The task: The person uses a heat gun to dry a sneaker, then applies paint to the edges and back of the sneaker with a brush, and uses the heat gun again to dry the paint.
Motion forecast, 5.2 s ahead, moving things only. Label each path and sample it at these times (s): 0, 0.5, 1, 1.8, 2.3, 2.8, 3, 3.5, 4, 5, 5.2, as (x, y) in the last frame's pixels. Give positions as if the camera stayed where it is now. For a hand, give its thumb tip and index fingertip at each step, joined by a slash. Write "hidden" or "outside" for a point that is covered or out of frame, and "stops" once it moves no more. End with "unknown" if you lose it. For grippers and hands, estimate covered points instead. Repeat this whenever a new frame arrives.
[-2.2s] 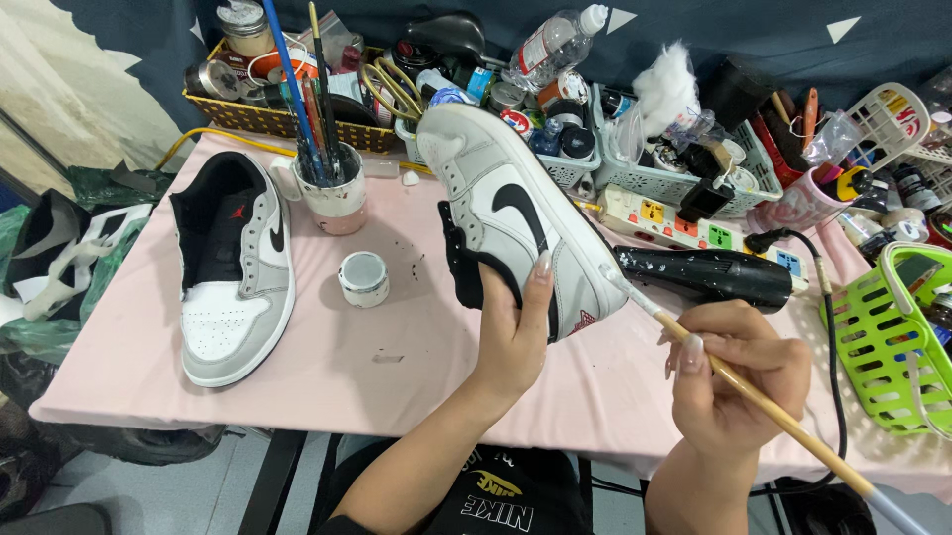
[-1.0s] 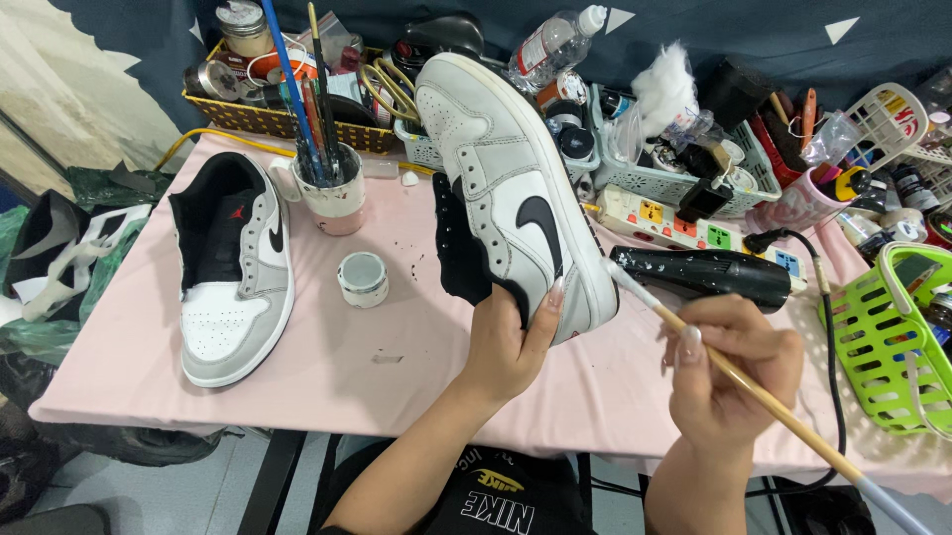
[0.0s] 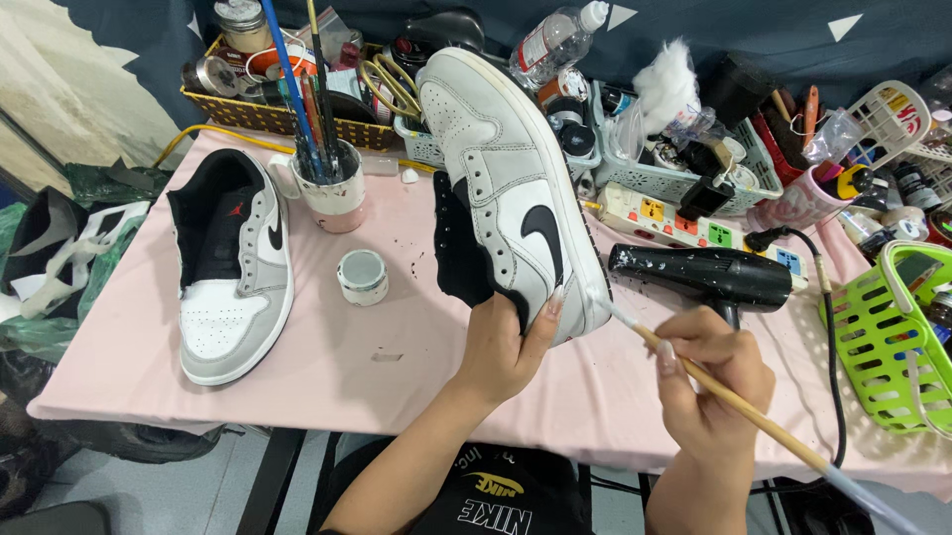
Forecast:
grey and white sneaker: (516, 199) (524, 205) (519, 210) (529, 226) (528, 226) (533, 232) (529, 232) (522, 231) stops
long wooden paintbrush with blue end: (760, 419) (746, 362) (774, 371) (757, 340) (746, 376) (745, 349) (739, 347) (737, 369) (729, 342) (714, 388) (714, 394)
left hand: (555, 307)/(538, 304) (556, 317)/(538, 308) (548, 322)/(532, 315) (548, 343)/(543, 323) (547, 341)/(537, 328) (553, 344)/(543, 331) (551, 343)/(537, 333) (541, 339)/(524, 340) (543, 342)/(523, 336) (538, 335)/(523, 327) (539, 335)/(525, 319)
right hand: (666, 342)/(692, 349) (642, 274)/(672, 275) (673, 307)/(698, 309) (651, 249)/(681, 257) (639, 285)/(667, 292) (642, 253)/(672, 259) (634, 257)/(661, 264) (632, 290)/(658, 297) (616, 245)/(642, 250) (611, 297)/(637, 303) (612, 304)/(640, 313)

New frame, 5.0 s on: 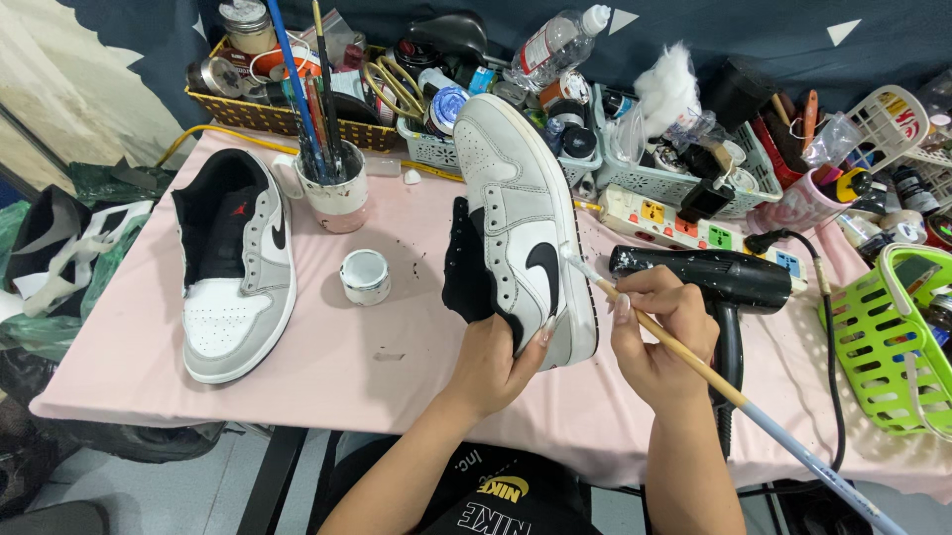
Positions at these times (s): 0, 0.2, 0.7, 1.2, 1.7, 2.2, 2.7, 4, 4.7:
grey and white sneaker: (524, 230) (523, 232) (520, 229) (517, 223) (506, 215) (502, 214) (508, 218) (525, 257) (541, 282)
long wooden paintbrush with blue end: (721, 386) (721, 392) (716, 406) (714, 419) (709, 420) (699, 431) (680, 430) (671, 429) (679, 435)
left hand: (544, 334)/(529, 326) (545, 334)/(531, 318) (542, 330)/(529, 308) (538, 322)/(528, 297) (534, 301)/(522, 279) (529, 293)/(513, 269) (524, 267)/(511, 233) (481, 247)/(490, 225) (488, 252)/(518, 245)
right hand: (618, 296)/(644, 302) (618, 303)/(647, 312) (619, 321)/(646, 330) (624, 335)/(645, 342) (624, 341)/(647, 346) (623, 351)/(647, 358) (630, 356)/(652, 368) (648, 385)/(668, 389) (654, 392)/(678, 398)

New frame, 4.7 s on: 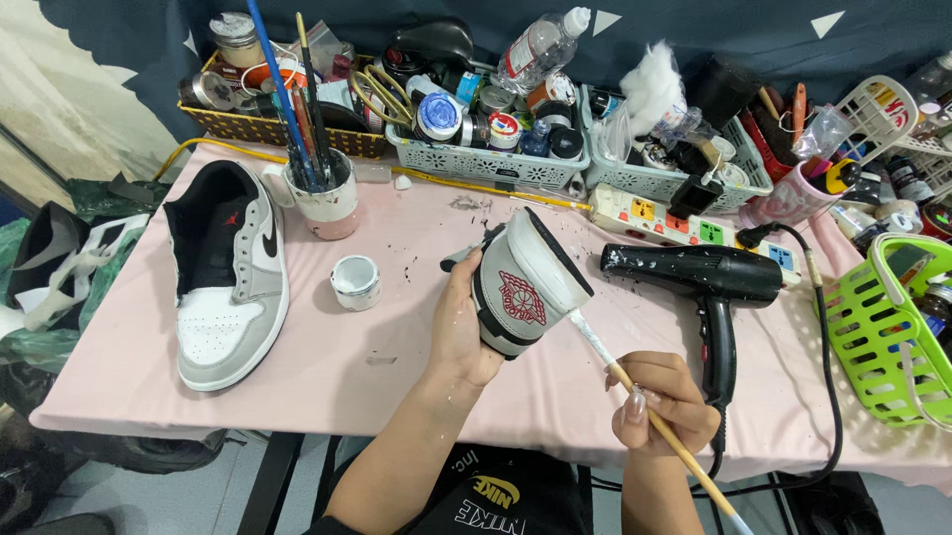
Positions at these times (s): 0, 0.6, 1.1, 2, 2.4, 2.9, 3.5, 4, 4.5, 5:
grey and white sneaker: (527, 282) (525, 290) (526, 281) (507, 283) (503, 274) (499, 275) (490, 269) (485, 266) (495, 277) (518, 283)
long wooden paintbrush with blue end: (663, 429) (665, 428) (738, 428) (719, 409) (686, 416) (668, 415) (684, 414) (702, 416) (691, 415) (672, 418)
left hand: (473, 254)/(504, 247) (470, 261)/(499, 254) (464, 271)/(492, 253) (445, 277)/(474, 257) (453, 289)/(466, 261) (447, 291)/(466, 262) (443, 292)/(447, 259) (449, 295)/(444, 262) (436, 292)/(460, 263) (453, 289)/(478, 267)
right hand: (637, 388)/(661, 393) (636, 381)/(654, 384) (710, 379)/(717, 395) (669, 346)/(676, 360) (643, 356)/(659, 374) (631, 354)/(651, 373) (641, 347)/(656, 365) (667, 356)/(680, 375) (645, 351)/(658, 367) (641, 362)/(659, 376)

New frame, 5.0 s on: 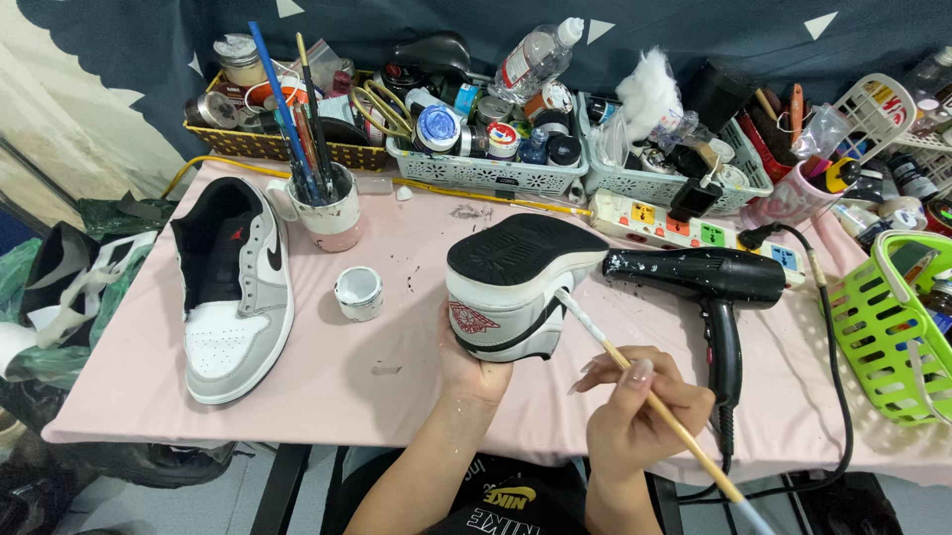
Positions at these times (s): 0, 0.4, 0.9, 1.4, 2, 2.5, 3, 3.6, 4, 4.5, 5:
long wooden paintbrush with blue end: (669, 421) (622, 429) (666, 418) (614, 429) (670, 420) (629, 432) (694, 396) (718, 400) (702, 414) (717, 408) (652, 417)
left hand: (452, 296)/(475, 273) (456, 299)/(479, 278) (454, 306)/(478, 283) (449, 301)/(477, 280) (456, 311)/(485, 287) (453, 303)/(479, 282) (451, 308)/(485, 284) (456, 307)/(486, 281) (457, 311)/(491, 287) (451, 308)/(482, 284) (447, 312)/(476, 287)
right hand: (637, 364)/(656, 378) (579, 374)/(602, 385) (616, 346)/(633, 360) (562, 375)/(584, 380) (602, 361)/(616, 368) (579, 363)/(599, 375) (620, 330)/(636, 338) (625, 333)/(635, 340) (608, 357)/(622, 363) (623, 346)/(633, 351) (599, 328)/(614, 338)

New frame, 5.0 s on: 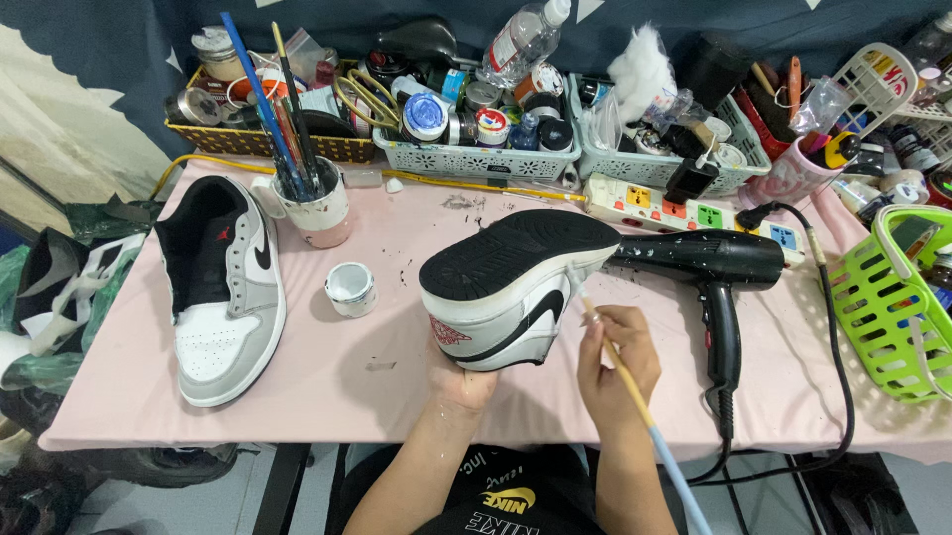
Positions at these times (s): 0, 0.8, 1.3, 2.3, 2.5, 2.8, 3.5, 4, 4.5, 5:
grey and white sneaker: (510, 288) (508, 279) (508, 252) (486, 218) (484, 220) (492, 228) (473, 224) (458, 222) (456, 214) (461, 189)
long wooden paintbrush with blue end: (643, 412) (748, 396) (806, 410) (563, 353) stops
black hair dryer (heat gun): (710, 259) (710, 259) (710, 259) (710, 259) (710, 259) (698, 260) (726, 252) (653, 243) (681, 186) (753, 112)
left hand: (441, 306)/(470, 279) (440, 292)/(469, 267) (490, 269)/(478, 228) (489, 309)/(480, 278) (486, 298)/(477, 260) (493, 294)/(485, 256) (479, 289)/(465, 247) (466, 279)/(452, 239) (461, 270)/(446, 230) (461, 230)/(446, 195)
right hand: (594, 318)/(609, 327) (704, 339)/(707, 350) (795, 376)/(781, 388) (605, 291)/(594, 258) (680, 310)/(734, 292) (699, 314)/(714, 316) (739, 296)/(778, 275) (711, 280)/(745, 247) (711, 269)/(744, 231) (745, 269)/(788, 222)

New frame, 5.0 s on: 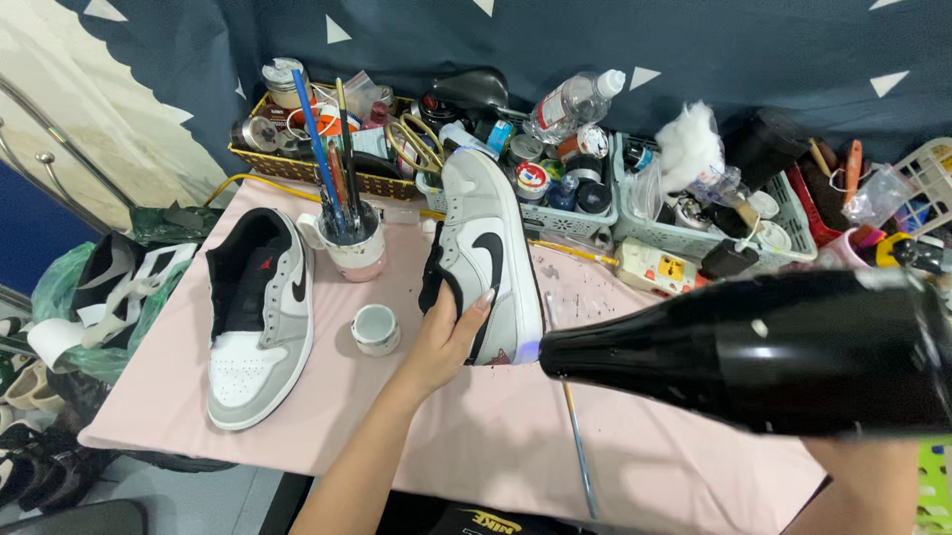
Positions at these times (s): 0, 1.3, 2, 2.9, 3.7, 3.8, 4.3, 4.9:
grey and white sneaker: (486, 257) (465, 197) (459, 220) (487, 268) (480, 277) (479, 277) (495, 262) (476, 230)
black hair dryer (heat gun): (781, 354) (791, 304) (775, 346) (789, 343) (749, 302) (749, 305) (782, 349) (818, 351)
left hand: (482, 300)/(471, 259) (511, 282)/(514, 281) (482, 279)/(469, 245) (430, 263)/(467, 239) (416, 285)/(444, 254) (418, 283)/(444, 254) (436, 259)/(473, 230) (486, 270)/(472, 233)
right hand: (765, 376)/(816, 339) (771, 347)/(841, 317) (765, 344)/(882, 328) (734, 376)/(851, 367) (701, 358)/(743, 348) (699, 353)/(743, 349) (703, 359)/(772, 341) (759, 382)/(846, 364)

